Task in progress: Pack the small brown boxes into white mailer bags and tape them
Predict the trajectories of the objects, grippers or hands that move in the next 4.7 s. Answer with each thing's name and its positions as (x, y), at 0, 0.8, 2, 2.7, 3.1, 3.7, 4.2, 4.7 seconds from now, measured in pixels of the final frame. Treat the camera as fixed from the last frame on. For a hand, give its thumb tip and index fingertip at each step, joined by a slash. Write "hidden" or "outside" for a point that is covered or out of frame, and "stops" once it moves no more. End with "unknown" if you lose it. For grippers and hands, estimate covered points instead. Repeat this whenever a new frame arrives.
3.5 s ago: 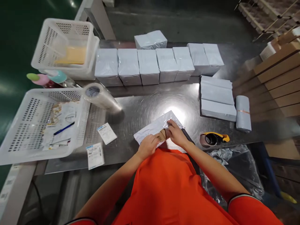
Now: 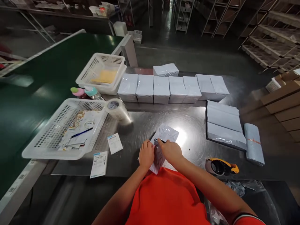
white mailer bag wrapping: (162, 144) (162, 146) (162, 145) (162, 147) (160, 149) (153, 154) (149, 159) (147, 161)
black utility knife: (156, 143) (189, 152) hidden hidden hidden (190, 165) stops
small brown cardboard box: hidden hidden hidden hidden (161, 152) (155, 163) (150, 169) (149, 168)
left hand: (152, 145)/(152, 146) (154, 146)/(152, 148) (154, 148)/(153, 151) (159, 149)/(159, 146) (161, 157)/(160, 160) (151, 174)/(152, 176) (148, 180)/(148, 183) (145, 180)/(147, 184)
right hand: (164, 146)/(158, 139) (192, 159)/(191, 151) (172, 154)/(166, 151) (178, 149)/(181, 139) (161, 142)/(162, 130) (156, 152)/(162, 135) (158, 157)/(158, 144) (159, 160)/(157, 146)

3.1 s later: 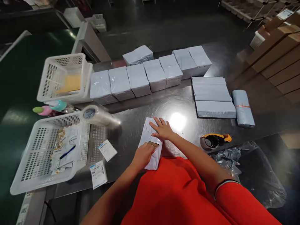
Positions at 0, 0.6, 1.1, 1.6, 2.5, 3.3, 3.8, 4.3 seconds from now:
white mailer bag wrapping: (151, 142) (145, 149) (141, 155) (137, 159) (145, 149) (151, 141) (156, 135) (153, 137)
small brown cardboard box: (153, 145) (148, 157) (143, 165) (141, 165) (160, 145) (162, 138) (166, 134) (166, 137)
left hand: (152, 150)/(153, 152) (147, 168)/(149, 169) (142, 176)/(145, 178) (136, 178)/(139, 181) (160, 156)/(162, 161) (164, 144)/(162, 151) (171, 137)/(168, 143) (173, 147)/(167, 148)
right hand: (151, 135)/(149, 123) (147, 147)/(149, 128) (150, 150)/(147, 138) (151, 153)/(147, 141) (167, 136)/(161, 131) (162, 130)/(161, 127) (167, 127)/(164, 123) (167, 129)/(165, 125)

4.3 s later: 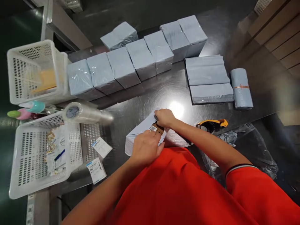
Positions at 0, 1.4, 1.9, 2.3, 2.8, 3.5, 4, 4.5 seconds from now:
white mailer bag wrapping: (143, 130) (140, 138) (134, 135) (136, 140) (149, 144) (148, 138) (147, 138) (151, 134)
small brown cardboard box: (157, 129) (155, 144) (153, 138) (149, 146) (142, 141) (141, 126) (136, 127) (144, 121)
left hand: (164, 139)/(158, 141) (153, 158)/(145, 177) (154, 149)/(144, 170) (139, 162)/(130, 188) (139, 150)/(137, 156) (143, 140)/(140, 155) (117, 154)/(108, 178) (156, 157)/(154, 162)
right hand: (159, 120)/(157, 116) (175, 129)/(179, 137) (178, 111)/(181, 128) (176, 114)/(179, 131) (151, 120)/(160, 131) (148, 99)/(153, 106) (156, 102)/(157, 108) (156, 99)/(158, 106)

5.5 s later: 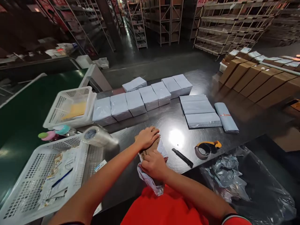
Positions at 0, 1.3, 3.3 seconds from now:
white mailer bag wrapping: (154, 172) (166, 165) (258, 180)
small brown cardboard box: (149, 148) (131, 162) (136, 151)
left hand: (159, 134)/(160, 132) (118, 153)/(121, 152) (117, 154)/(128, 139)
right hand: (139, 164)/(144, 165) (177, 155)/(177, 159) (227, 157)/(225, 166)

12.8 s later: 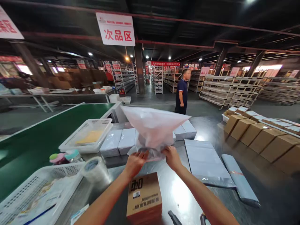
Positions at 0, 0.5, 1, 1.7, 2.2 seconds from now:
white mailer bag: (154, 130) (145, 129) (144, 159) (145, 182) (141, 186)
left hand: (143, 154)/(144, 150) (129, 126)/(129, 123) unknown
right hand: (166, 152)/(163, 153) (157, 123)/(154, 121) (158, 169)/(153, 170) (161, 203)/(159, 205) (162, 209)/(163, 218)

